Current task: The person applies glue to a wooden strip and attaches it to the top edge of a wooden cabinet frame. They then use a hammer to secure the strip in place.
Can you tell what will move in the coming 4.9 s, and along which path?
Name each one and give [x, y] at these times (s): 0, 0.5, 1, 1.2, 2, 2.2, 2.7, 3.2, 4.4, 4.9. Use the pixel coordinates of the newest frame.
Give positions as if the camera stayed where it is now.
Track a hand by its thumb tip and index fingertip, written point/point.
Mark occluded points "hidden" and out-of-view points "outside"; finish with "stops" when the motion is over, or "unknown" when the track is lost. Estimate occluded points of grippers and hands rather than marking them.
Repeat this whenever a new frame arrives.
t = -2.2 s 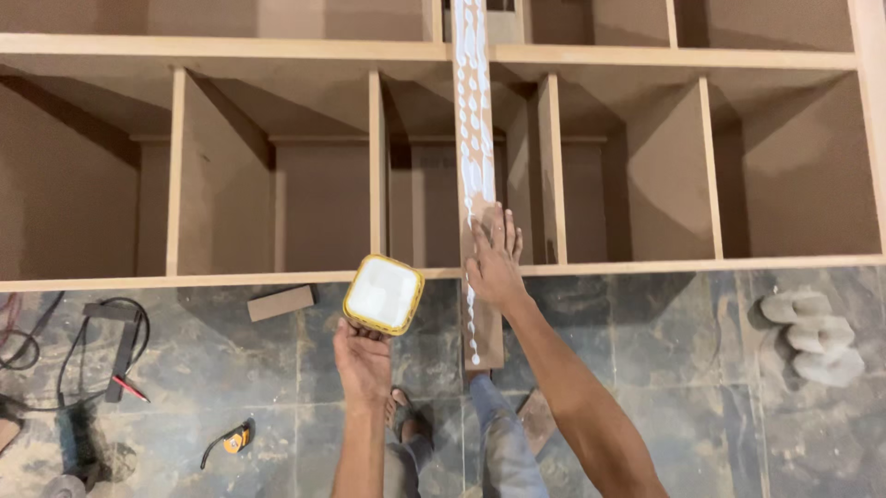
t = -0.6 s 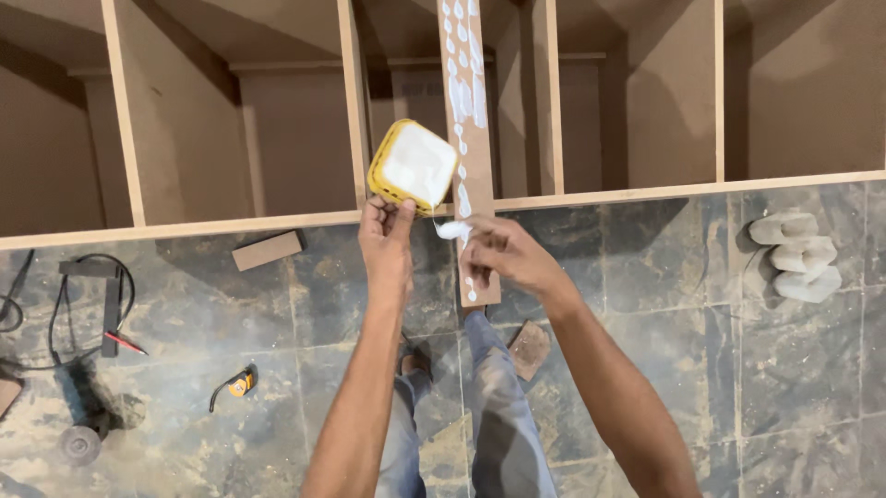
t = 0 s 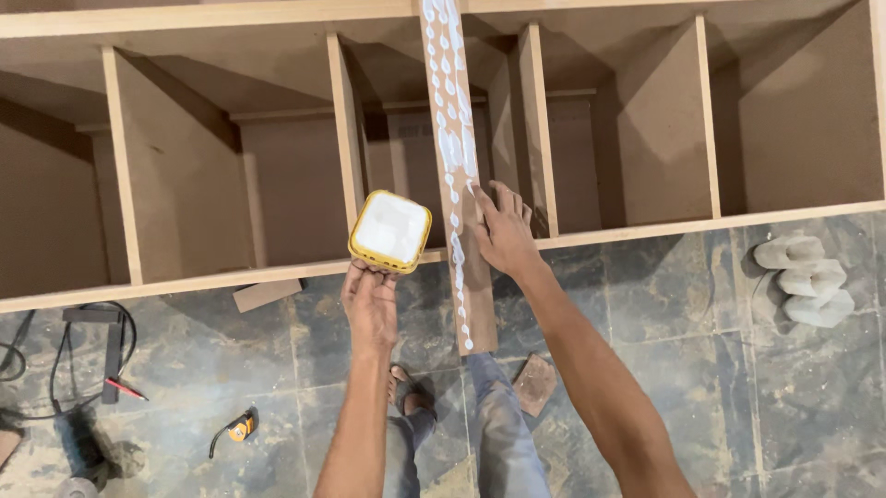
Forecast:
yellow tub of white glue: [390, 231] [389, 248] [389, 274] [388, 278] [410, 292] [433, 296] [438, 290] [398, 304] [422, 292] [372, 254]
left hand: [372, 265]/[371, 256] [371, 286]/[370, 270] [368, 314]/[367, 300] [367, 320]/[366, 307] [389, 328]/[384, 319] [417, 332]/[406, 324] [427, 323]/[418, 318] [382, 337]/[382, 333] [416, 335]/[405, 326] [369, 292]/[364, 288]
right hand: [479, 228]/[474, 185] [487, 280]/[482, 234] [486, 336]/[487, 285] [488, 350]/[491, 299] [506, 386]/[500, 351] [488, 372]/[486, 319] [463, 382]/[453, 329] [499, 337]/[490, 297] [443, 378]/[448, 301] [482, 259]/[475, 223]

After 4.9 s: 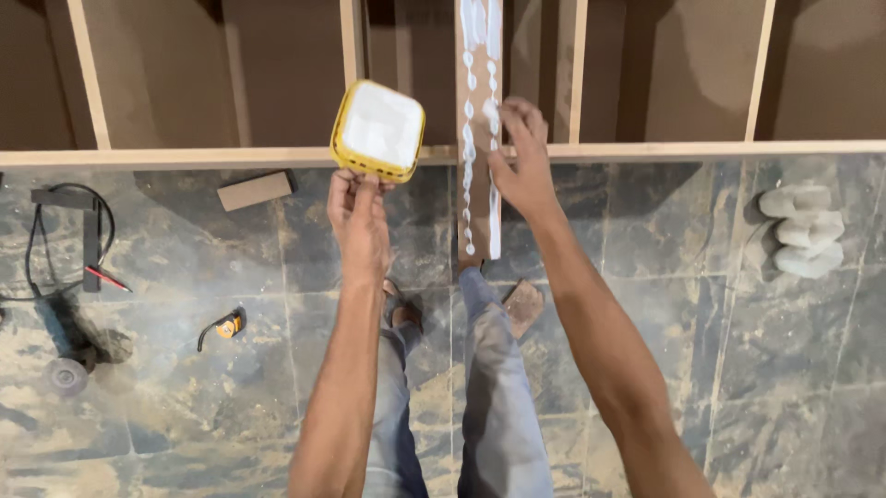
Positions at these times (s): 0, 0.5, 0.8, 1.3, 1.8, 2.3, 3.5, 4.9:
yellow tub of white glue: [378, 131] [390, 132] [398, 167] [395, 189] [395, 200] [404, 356] [505, 309] [515, 288]
small brown square board: [522, 307] [522, 307] [522, 307] hidden hidden hidden [529, 301] [530, 284]
left hand: [372, 175]/[366, 171] [365, 176]/[369, 173] [367, 199]/[366, 194] [362, 219]/[363, 206] [362, 232]/[366, 217] [330, 346]/[356, 330] [465, 313]/[475, 309] [495, 305]/[500, 304]
right hand: [496, 155]/[494, 111] [483, 143]/[485, 92] [485, 198]/[488, 147] [477, 267]/[485, 217] [484, 302]/[492, 263] [518, 349]/[534, 301] [506, 312]/[549, 315] [522, 312]/[540, 289]

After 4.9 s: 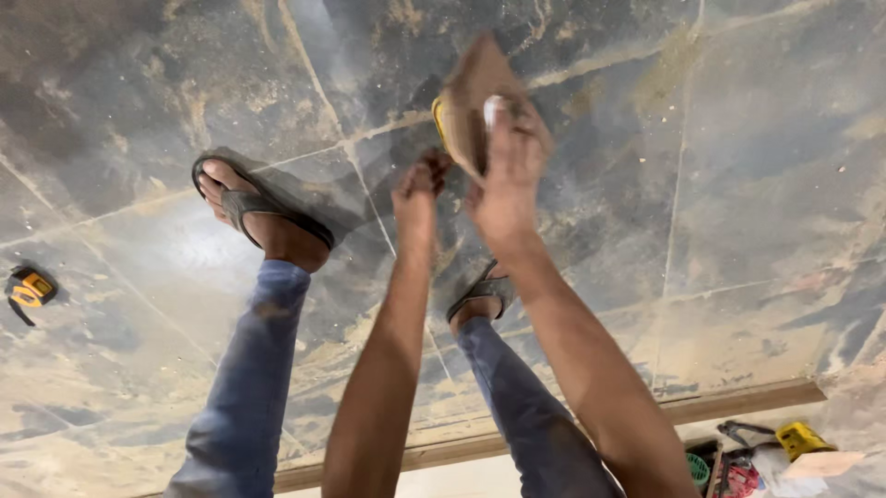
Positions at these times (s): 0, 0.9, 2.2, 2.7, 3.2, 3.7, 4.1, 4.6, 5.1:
small brown square board: [489, 100] [370, 168] stops
left hand: [426, 168]/[441, 162] [179, 420]/[217, 387] unknown

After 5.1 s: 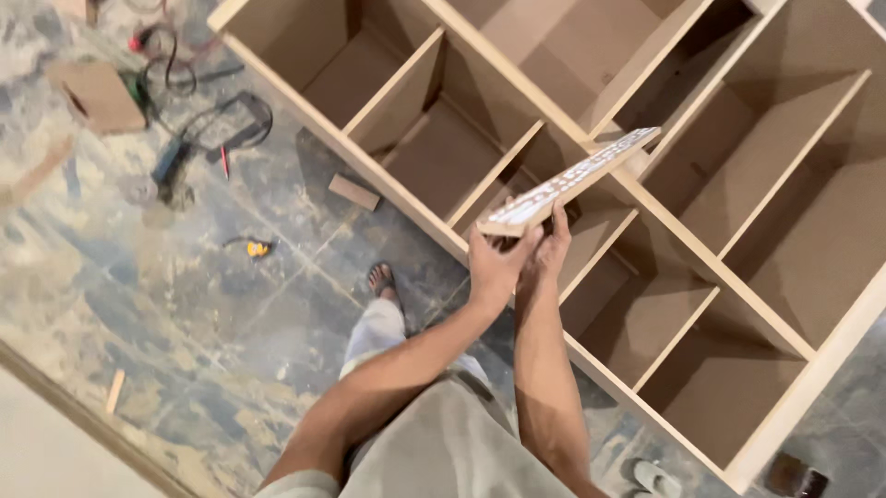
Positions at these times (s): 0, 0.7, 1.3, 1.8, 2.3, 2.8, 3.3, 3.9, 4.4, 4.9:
long wooden strip: [574, 177] [448, 42] outside outside outside outside outside outside outside outside
left hand: [535, 231]/[505, 208] [339, 114]/[322, 95] outside outside outside outside outside outside outside outside
right hand: [559, 204]/[535, 194] [425, 78]/[422, 77] outside outside outside outside outside outside outside outside

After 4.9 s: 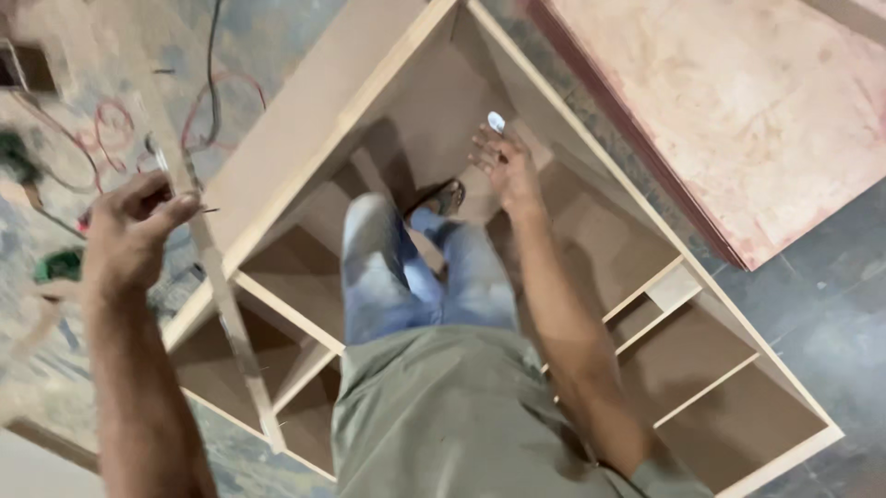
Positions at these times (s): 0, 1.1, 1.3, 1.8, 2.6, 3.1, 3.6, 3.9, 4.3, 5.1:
long wooden strip: [187, 201] [323, 208] [330, 207] [341, 206] [347, 221] [348, 217] [337, 191] [337, 187] [352, 196] [388, 183]
left hand: [194, 213]/[187, 196] [327, 201]/[315, 192] [333, 201]/[320, 191] [347, 197]/[339, 188] [350, 199]/[344, 195] [350, 201]/[342, 193] [339, 193]/[331, 185] [341, 188]/[331, 176] [355, 186]/[340, 173] [394, 190]/[379, 174]
right hand: [496, 144]/[494, 122] [452, 8]/[442, 5] [425, 28]/[427, 11] [388, 71]/[404, 40] [394, 117]/[387, 86] [444, 66]/[429, 46] [465, 34]/[455, 7] [459, 33]/[452, 4] [426, 34]/[445, 8] [419, 153]/[403, 129]

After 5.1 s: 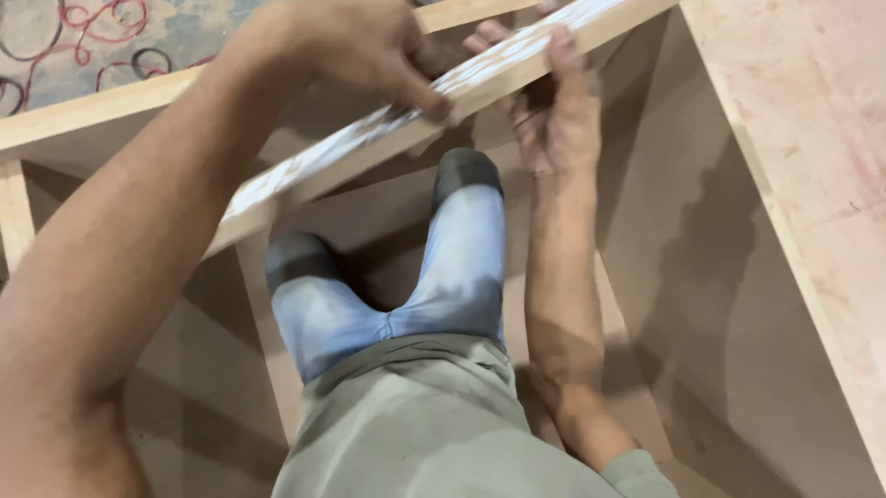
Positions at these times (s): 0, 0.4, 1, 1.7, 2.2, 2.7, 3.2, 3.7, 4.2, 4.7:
long wooden strip: [436, 108] [409, 135] [374, 162] [359, 140] [356, 134] [351, 127] [343, 119] [340, 119] stops
left hand: [446, 118]/[428, 83] [171, 268]/[143, 256] [151, 189]/[149, 187] [124, 159]/[129, 162] [129, 157]/[137, 163] [125, 160]/[145, 163] [124, 158]/[140, 166] [127, 160]/[140, 165] [123, 159]/[138, 163] [121, 158]/[129, 162]
right hand: [569, 35]/[538, 11] [621, 80]/[596, 74] [534, 122]/[529, 125] [495, 99]/[493, 108] [496, 89]/[495, 98] [488, 72]/[486, 95] [475, 52]/[478, 76] [475, 49]/[479, 77] [476, 49]/[476, 73] [484, 48]/[471, 64]

